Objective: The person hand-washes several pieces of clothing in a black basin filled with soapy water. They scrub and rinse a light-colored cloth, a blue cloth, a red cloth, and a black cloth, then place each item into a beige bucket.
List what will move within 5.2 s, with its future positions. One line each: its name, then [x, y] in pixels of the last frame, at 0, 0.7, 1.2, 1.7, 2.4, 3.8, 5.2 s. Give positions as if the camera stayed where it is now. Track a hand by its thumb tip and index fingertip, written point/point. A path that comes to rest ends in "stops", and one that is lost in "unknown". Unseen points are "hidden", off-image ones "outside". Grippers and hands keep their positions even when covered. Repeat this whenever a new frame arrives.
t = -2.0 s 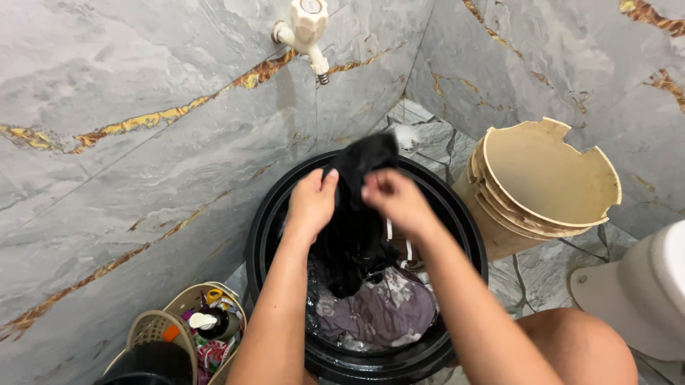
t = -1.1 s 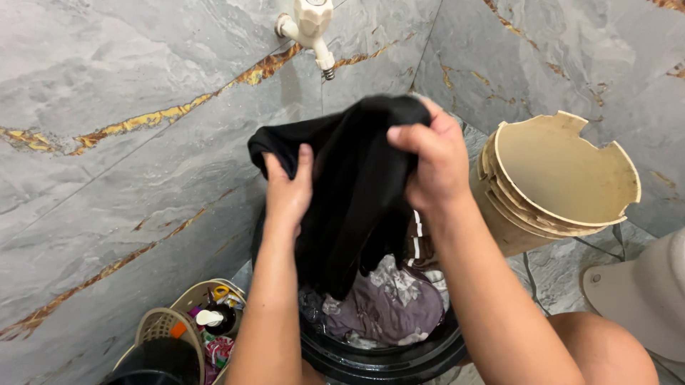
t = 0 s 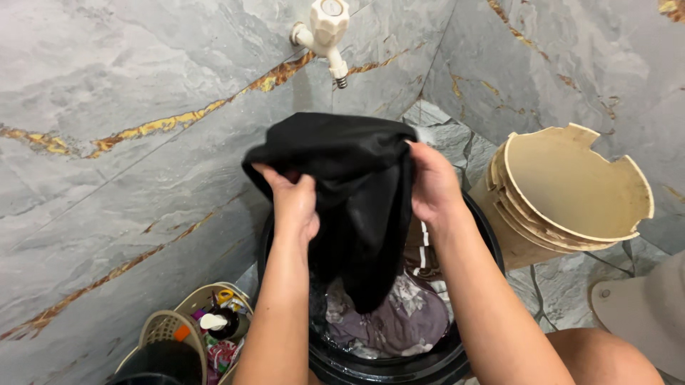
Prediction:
black cloth: [348, 192] [363, 227] [349, 228] [339, 245] [330, 256] [337, 167] [343, 242]
left hand: [311, 170]/[260, 161] [345, 181]/[347, 181] [294, 214]/[304, 193] [322, 274]/[318, 249] [326, 280]/[322, 271] [278, 114]/[273, 80] [302, 249]/[302, 232]
right hand: [405, 153]/[393, 147] [375, 166]/[385, 191] [404, 167]/[413, 150] [349, 265]/[333, 241] [343, 262]/[341, 238] [386, 124]/[364, 62] [385, 232]/[376, 206]

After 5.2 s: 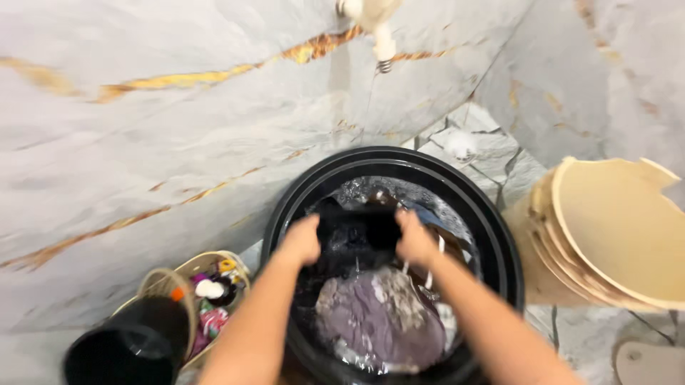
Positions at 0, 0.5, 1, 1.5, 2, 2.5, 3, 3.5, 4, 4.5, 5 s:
black cloth: [356, 237] [399, 120] [361, 173] [338, 241] [349, 245] [353, 252] [367, 163] [397, 194] [398, 220] [420, 231] [397, 236]
left hand: [312, 235]/[316, 218] [335, 110]/[339, 63] [353, 125]/[350, 92] [344, 263]/[343, 250] [345, 271]/[338, 262] [369, 198]/[355, 214] [186, 23]/[244, 79] [321, 215]/[378, 221] [349, 155]/[386, 170] [393, 180]/[430, 195] [346, 214]/[370, 224]

